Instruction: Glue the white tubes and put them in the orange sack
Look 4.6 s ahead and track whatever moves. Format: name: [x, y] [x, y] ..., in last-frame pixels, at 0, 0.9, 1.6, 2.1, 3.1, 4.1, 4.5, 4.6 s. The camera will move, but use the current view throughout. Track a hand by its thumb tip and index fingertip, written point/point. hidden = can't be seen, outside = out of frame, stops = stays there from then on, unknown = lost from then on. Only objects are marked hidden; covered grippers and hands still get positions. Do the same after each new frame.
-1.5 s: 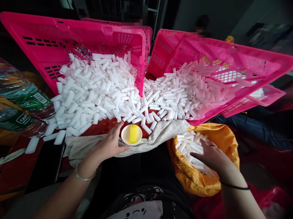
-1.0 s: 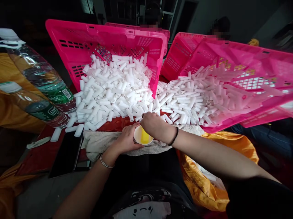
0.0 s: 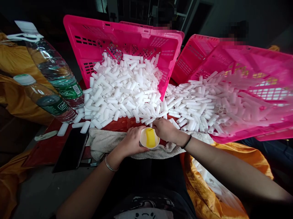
wide white plastic tube: hidden hidden hidden hidden [119, 108] [134, 133] [142, 134] [143, 134]
left hand: [148, 150]/[146, 127] [147, 150]/[146, 128] [148, 149]/[145, 125] [148, 149]/[145, 124] [123, 114]/[122, 108] [138, 136]/[135, 132] [148, 150]/[145, 129] [148, 150]/[145, 128]
right hand: [155, 127]/[153, 129] [156, 122]/[153, 124] [169, 140]/[166, 143] [164, 128]/[162, 130] [152, 125]/[150, 122] [175, 112]/[171, 111] [173, 123]/[173, 122] [174, 124]/[175, 122]

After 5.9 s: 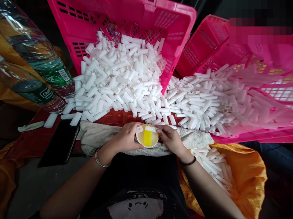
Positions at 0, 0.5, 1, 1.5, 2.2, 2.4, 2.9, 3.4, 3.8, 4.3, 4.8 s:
paper cup with yellow sponge roller: [147, 136] [147, 136] [148, 136] [147, 137] [153, 140] [153, 140] [153, 140] [153, 140] [153, 140] [153, 140] [150, 138]
wide white plastic tube: [139, 130] [139, 130] [140, 130] [139, 130] [149, 133] [155, 139] [171, 152] hidden hidden hidden hidden
narrow white plastic tube: [152, 130] [151, 131] [151, 131] [154, 132] [167, 135] [170, 141] [178, 150] hidden hidden hidden hidden
wide white plastic tube: hidden hidden hidden hidden hidden hidden hidden hidden [133, 106] [131, 117] [138, 132]
narrow white plastic tube: hidden hidden hidden hidden hidden hidden hidden hidden hidden [162, 131] [152, 133]
left hand: [143, 149]/[143, 126] [143, 149]/[143, 126] [144, 149]/[144, 126] [143, 149]/[143, 126] [149, 136]/[152, 128] [153, 140]/[157, 133] [171, 149]/[167, 157] [124, 114]/[127, 109] [129, 108]/[136, 106] [130, 120]/[131, 117] [144, 150]/[141, 131]
right hand: [157, 130]/[154, 126] [156, 134]/[154, 132] [155, 133]/[154, 129] [156, 134]/[156, 131] [171, 138]/[169, 134] [169, 144]/[164, 137] [178, 138]/[178, 150] [212, 142]/[218, 145] [190, 112]/[188, 111] [167, 133]/[161, 124] [157, 135]/[153, 130]

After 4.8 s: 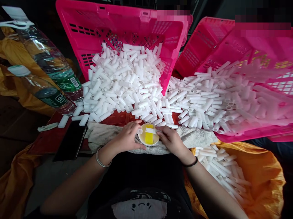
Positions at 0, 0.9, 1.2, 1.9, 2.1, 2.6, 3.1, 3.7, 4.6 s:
wide white plastic tube: [140, 131] [141, 130] [141, 130] [147, 129] [151, 133] [170, 164] hidden hidden hidden
narrow white plastic tube: [152, 131] [152, 132] [154, 134] [161, 129] [158, 132] [176, 163] hidden hidden hidden
wide white plastic tube: hidden [117, 117] [117, 117] [117, 117] [117, 117] [117, 117] [121, 116] [130, 133] [141, 131]
left hand: [145, 148]/[142, 130] [146, 146]/[144, 127] [146, 146]/[144, 126] [146, 131]/[147, 126] [150, 136]/[151, 131] [172, 172]/[173, 167] [120, 118]/[122, 114] [126, 135]/[131, 131] [147, 146]/[145, 125]
right hand: [157, 133]/[153, 128] [158, 134]/[156, 131] [158, 135]/[156, 131] [161, 129]/[160, 127] [157, 126]/[158, 132] [181, 152]/[181, 165] [202, 123]/[195, 121] [160, 135]/[155, 126] [158, 137]/[154, 133]

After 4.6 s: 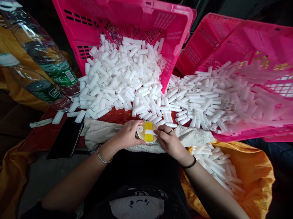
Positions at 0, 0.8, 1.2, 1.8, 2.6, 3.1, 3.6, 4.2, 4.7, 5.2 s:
wide white plastic tube: [140, 129] [138, 129] [139, 129] [146, 127] [165, 148] [204, 153] hidden hidden hidden hidden
narrow white plastic tube: [152, 132] [153, 133] [154, 134] [161, 130] [162, 140] [209, 152] hidden hidden hidden hidden
wide white plastic tube: hidden hidden hidden hidden hidden hidden [134, 109] [134, 129] [140, 129] [139, 128]
left hand: [145, 144]/[144, 124] [145, 144]/[144, 124] [145, 145]/[144, 124] [145, 130]/[147, 126] [160, 145]/[154, 151] [157, 130]/[159, 119] [136, 112]/[135, 109] [140, 141]/[136, 127] [145, 145]/[142, 125] [145, 145]/[142, 125]
right hand: [157, 136]/[153, 131] [156, 136]/[154, 133] [156, 136]/[154, 131] [163, 132]/[162, 127] [163, 132]/[168, 143] [202, 145]/[205, 158] unknown

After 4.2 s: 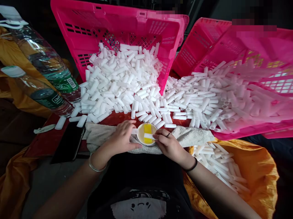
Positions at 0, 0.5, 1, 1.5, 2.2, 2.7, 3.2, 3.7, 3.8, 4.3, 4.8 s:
wide white plastic tube: [134, 131] [140, 131] [139, 130] [139, 130] [152, 140] [196, 147] hidden hidden hidden hidden hidden
narrow white plastic tube: [150, 136] [150, 138] [150, 137] [156, 136] [158, 138] [207, 149] hidden hidden hidden hidden hidden
wide white plastic tube: hidden hidden hidden hidden hidden hidden [128, 121] [139, 133] stops
narrow white plastic tube: [180, 117] [180, 117] [180, 117] [180, 117] [180, 117] [180, 117] [179, 118] [150, 127] [150, 129] [150, 133] [149, 137]
left hand: [140, 143]/[136, 128] [146, 146]/[142, 126] [145, 146]/[141, 126] [144, 137]/[141, 127] [153, 143]/[149, 141] [148, 130]/[152, 122] [128, 124]/[130, 120] [146, 148]/[141, 132] stops
right hand: [156, 140]/[151, 137] [156, 139]/[153, 136] [155, 141]/[153, 140] [159, 140]/[160, 136] [161, 131]/[163, 140] [204, 143]/[209, 151] [183, 120]/[180, 116] [155, 131]/[149, 127] [156, 133]/[151, 129] [159, 138]/[154, 132] [156, 142]/[151, 139]

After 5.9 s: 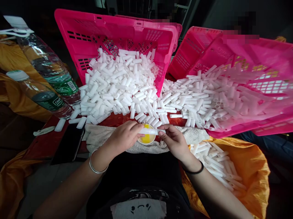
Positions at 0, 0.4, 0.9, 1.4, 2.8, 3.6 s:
wide white plastic tube: [144, 131] [155, 145] hidden hidden hidden hidden
narrow white plastic tube: [157, 132] [162, 144] hidden hidden hidden hidden
wide white plastic tube: hidden hidden [133, 108] [122, 125] [139, 132] [138, 129]
narrow white plastic tube: [176, 116] [176, 116] [176, 116] [161, 127] [149, 139] [157, 132]
left hand: [142, 132]/[144, 129] [157, 147]/[153, 153] [127, 114]/[135, 112] [121, 127]/[124, 123] [145, 146]/[142, 129] [140, 133]/[140, 127]
right hand: [158, 132]/[158, 131] [160, 133]/[165, 145] unknown

